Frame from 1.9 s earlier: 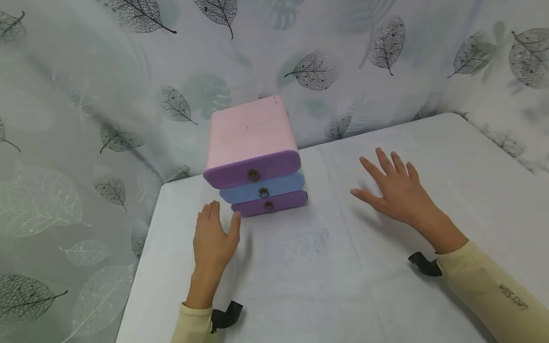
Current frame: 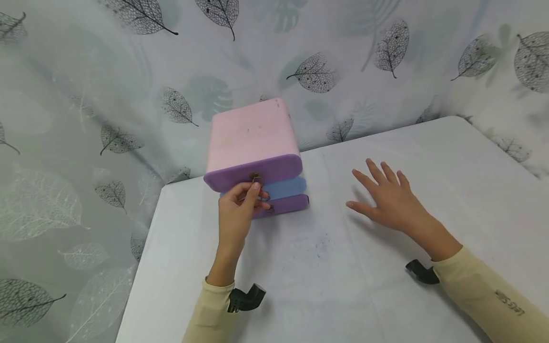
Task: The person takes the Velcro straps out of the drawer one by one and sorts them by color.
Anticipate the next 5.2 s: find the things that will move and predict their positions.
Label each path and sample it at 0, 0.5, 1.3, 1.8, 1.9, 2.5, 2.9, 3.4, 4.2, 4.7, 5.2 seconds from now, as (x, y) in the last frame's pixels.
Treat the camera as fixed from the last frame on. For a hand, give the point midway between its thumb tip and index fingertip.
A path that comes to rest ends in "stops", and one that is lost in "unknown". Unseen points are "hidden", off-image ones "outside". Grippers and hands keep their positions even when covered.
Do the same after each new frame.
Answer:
purple drawer with ring pull: (253, 172) (254, 176) (253, 176) (254, 179) (254, 180) (255, 188) (254, 192) (253, 192) (253, 205) stops
yellow Velcro strap roll: hidden hidden hidden hidden hidden (268, 178) (268, 178) (268, 178) (268, 178) (265, 199) (266, 197)
left hand: (263, 187) (260, 191) (262, 190) (261, 193) (261, 194) (260, 207) (259, 212) (260, 213) (259, 232) stops
right hand: (355, 188) (353, 191) (351, 194) (351, 188) (350, 185) (323, 162) (307, 165) (288, 167) (271, 193) (270, 201) (267, 200)

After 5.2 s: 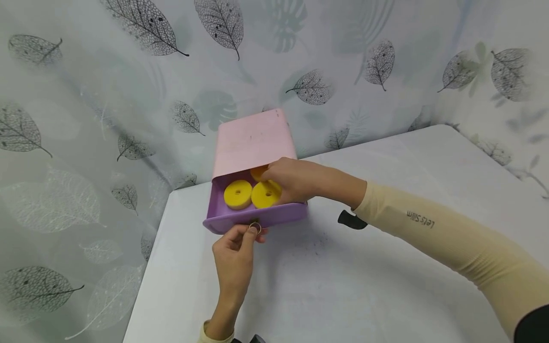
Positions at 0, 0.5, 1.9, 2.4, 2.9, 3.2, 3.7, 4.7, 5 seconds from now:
yellow Velcro strap roll: (266, 195) (264, 190) (272, 177) (280, 173) (288, 168) (294, 167) (303, 162) (318, 157) (323, 157)
right hand: (267, 199) (269, 197) (274, 180) (282, 174) (291, 170) (296, 168) (305, 164) (321, 158) (325, 159)

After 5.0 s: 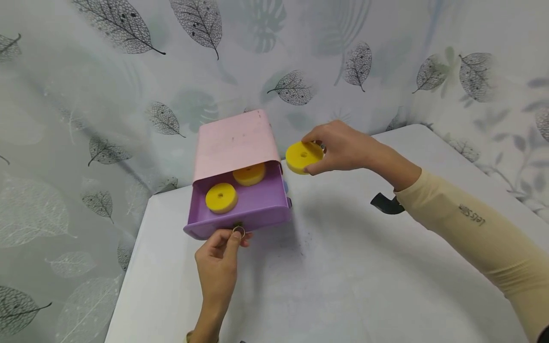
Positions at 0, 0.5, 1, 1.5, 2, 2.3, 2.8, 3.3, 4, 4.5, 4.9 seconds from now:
yellow Velcro strap roll: (305, 157) (310, 159) (311, 162) (313, 167) (314, 170) (316, 171) (316, 174) (318, 175) (320, 182) (320, 184) (320, 187)
right hand: (307, 159) (312, 159) (313, 164) (314, 168) (316, 171) (319, 173) (319, 175) (321, 177) (324, 183) (324, 185) (324, 188)

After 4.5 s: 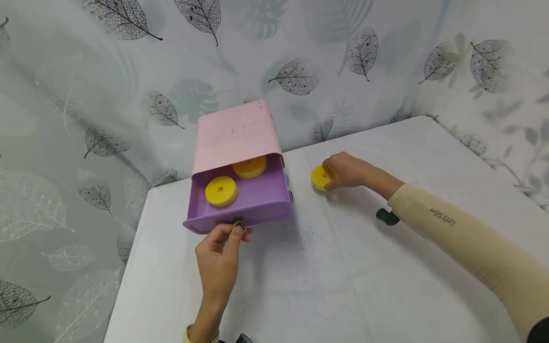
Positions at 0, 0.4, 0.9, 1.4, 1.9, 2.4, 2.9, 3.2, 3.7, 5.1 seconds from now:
right hand: (326, 178) (326, 182) (326, 184) (319, 168) (302, 163) (286, 159) (261, 174) (251, 182) (242, 192) (218, 204)

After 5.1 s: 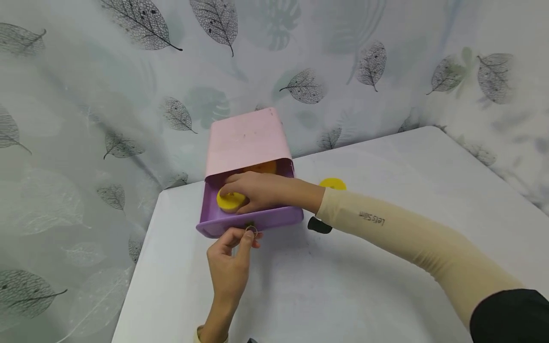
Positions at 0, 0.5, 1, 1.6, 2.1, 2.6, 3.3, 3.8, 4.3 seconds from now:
yellow Velcro strap roll: (232, 199) (239, 203) (241, 196) (244, 186) (253, 167) (275, 154) (290, 149) (300, 147) (316, 151)
right hand: (230, 205) (237, 210) (241, 203) (244, 192) (252, 172) (272, 159) (288, 154) (298, 153) (316, 155)

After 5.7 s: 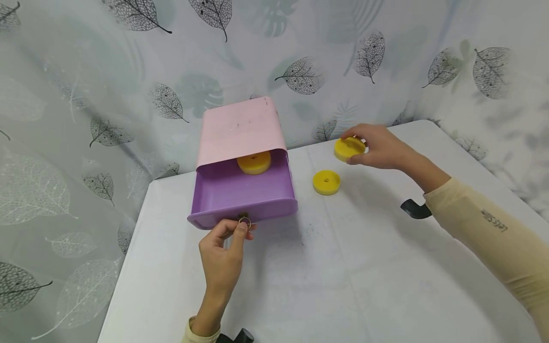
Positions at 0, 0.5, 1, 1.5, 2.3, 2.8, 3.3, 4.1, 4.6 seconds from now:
yellow Velcro strap roll: (350, 150) (355, 158) (359, 163) (361, 164) (358, 171) (355, 178) stops
right hand: (348, 150) (353, 159) (356, 164) (359, 165) (357, 172) (355, 178) (353, 177) (286, 161) (256, 175)

